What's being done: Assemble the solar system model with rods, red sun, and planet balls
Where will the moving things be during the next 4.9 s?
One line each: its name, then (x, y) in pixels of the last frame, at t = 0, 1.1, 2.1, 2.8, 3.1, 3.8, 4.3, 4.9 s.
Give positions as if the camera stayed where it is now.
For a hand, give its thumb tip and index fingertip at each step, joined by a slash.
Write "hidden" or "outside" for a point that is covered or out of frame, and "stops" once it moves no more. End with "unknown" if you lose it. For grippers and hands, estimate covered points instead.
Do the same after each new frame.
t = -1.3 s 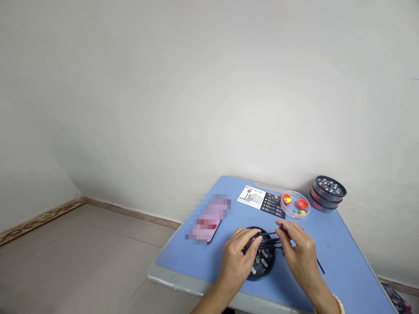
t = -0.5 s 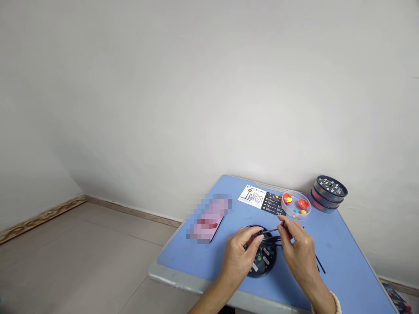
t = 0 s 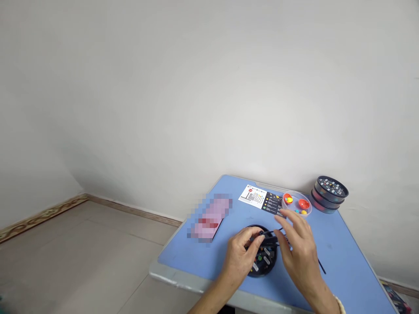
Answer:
long curved black rod: (274, 231) (282, 235) stops
medium bent black rod: (321, 265) (321, 265) (321, 265) (321, 265) (321, 265) (321, 265) (323, 254) (327, 284)
left hand: (260, 235)/(265, 234) (258, 241)/(262, 237) (259, 246)/(260, 234) (257, 246)/(258, 230) (268, 261)/(272, 251) (285, 265)/(292, 267) (286, 266)/(292, 270) (288, 266)/(295, 265)
right hand: (280, 229)/(272, 219) (331, 235)/(325, 230) (293, 239)/(291, 240) (304, 234)/(300, 241) (319, 254)/(317, 259) (317, 251)/(313, 253) (329, 254)/(318, 256) (302, 268)/(306, 264)

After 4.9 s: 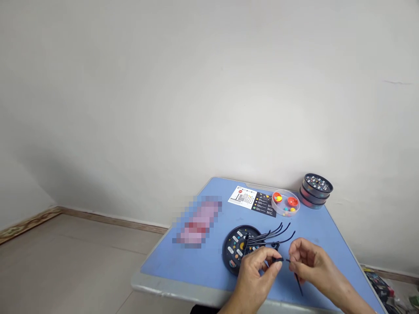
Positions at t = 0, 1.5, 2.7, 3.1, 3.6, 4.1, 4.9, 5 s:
medium bent black rod: (296, 275) (292, 259) (285, 260) (274, 251) (260, 233) stops
small black ring connector: (278, 259) (274, 260) (271, 262) (261, 255) (251, 231) (250, 233) (248, 235) (248, 235)
left hand: (276, 263)/(282, 262) (275, 264)/(278, 264) (268, 263)/(274, 270) (258, 258)/(265, 259) (248, 234)/(253, 232) (248, 235)/(250, 234) (248, 240)/(249, 236) (246, 239)/(248, 237)
right hand: (289, 264)/(293, 260) (287, 261)/(288, 264) (277, 264)/(278, 269) (278, 252)/(274, 246) (268, 229)/(264, 233) (265, 225)/(260, 226) (303, 232)/(301, 232) (306, 243)/(303, 241)

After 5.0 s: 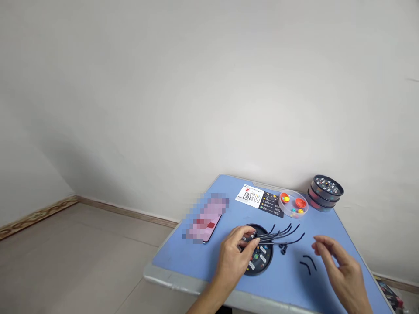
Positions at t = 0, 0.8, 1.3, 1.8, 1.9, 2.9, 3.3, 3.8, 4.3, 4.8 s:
short bent black rod: (312, 259) hidden hidden hidden hidden (311, 255) (317, 253) (301, 254) stops
small black ring connector: hidden (281, 245) (281, 245) (286, 248) (285, 248) (288, 258) (287, 259) (283, 259) stops
left hand: (254, 238)/(256, 236) (271, 273)/(275, 286) (271, 274)/(276, 283) (272, 273)/(277, 281) (274, 271)/(280, 278) (286, 258)/(291, 259) (284, 260)/(289, 261) (279, 263)/(286, 262) (283, 261)/(287, 261) (283, 259)/(287, 258)
right hand: (317, 246)/(312, 243) (296, 261)/(284, 250) (298, 258)/(284, 244) (295, 246)/(289, 253) (295, 245)/(290, 254) (321, 257)/(314, 263) (328, 255)/(319, 256) (303, 258)/(300, 262) (304, 256)/(300, 256) (301, 255)/(297, 254)

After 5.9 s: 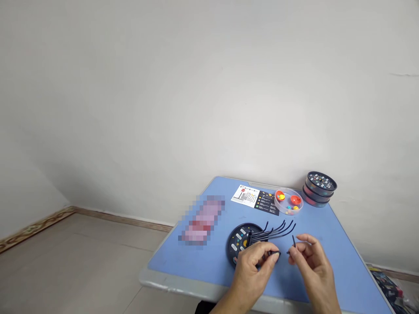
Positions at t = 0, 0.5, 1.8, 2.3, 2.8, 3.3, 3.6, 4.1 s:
short bent black rod: (294, 245) (293, 245) (289, 251) (286, 255) (276, 249) (261, 229) stops
small black ring connector: (275, 252) (275, 251) (275, 252) (274, 255) (265, 251) (252, 228) stops
left hand: (273, 255)/(280, 256) (273, 252)/(279, 253) (275, 256)/(282, 254) (275, 257)/(282, 261) (268, 254)/(274, 252) (251, 230)/(255, 228) stops
right hand: (292, 248)/(293, 240) (292, 252)/(293, 247) (287, 252)/(286, 253) (283, 255)/(283, 258) (280, 251)/(278, 244) (268, 229)/(262, 228) (267, 226)/(261, 226) (268, 224)/(261, 226)

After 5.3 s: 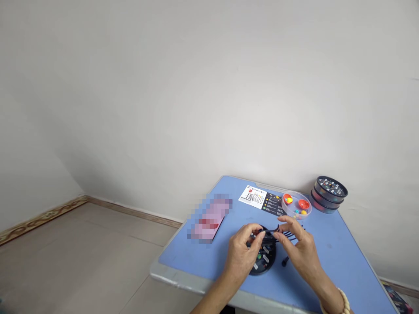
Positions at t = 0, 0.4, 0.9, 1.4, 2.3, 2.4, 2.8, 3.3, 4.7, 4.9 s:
short bent black rod: (274, 230) (274, 230) (270, 234) (269, 234) (273, 229) (274, 229) (274, 228) (273, 230) (269, 222) (268, 224)
right hand: (277, 231)/(277, 221) (278, 233)/(275, 229) (278, 233)/(273, 229) (307, 236)/(302, 232) (315, 235)/(311, 232) (312, 237)/(308, 233) (301, 240)/(296, 237) (279, 231)/(275, 228) (277, 232)/(273, 226) (276, 234)/(274, 219)

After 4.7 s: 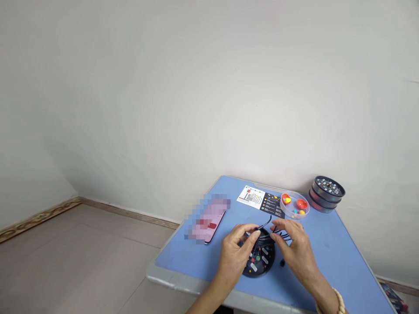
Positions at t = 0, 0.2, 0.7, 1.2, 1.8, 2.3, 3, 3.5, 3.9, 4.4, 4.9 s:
right hand: (275, 232)/(272, 226) (275, 234)/(272, 219) (280, 233)/(276, 222) (280, 234)/(277, 223) (291, 231)/(287, 226) (279, 228)/(270, 224) (282, 229)/(274, 222) (286, 233)/(282, 225) (278, 227)/(272, 224) (276, 226)/(271, 228) (276, 227)/(272, 229)

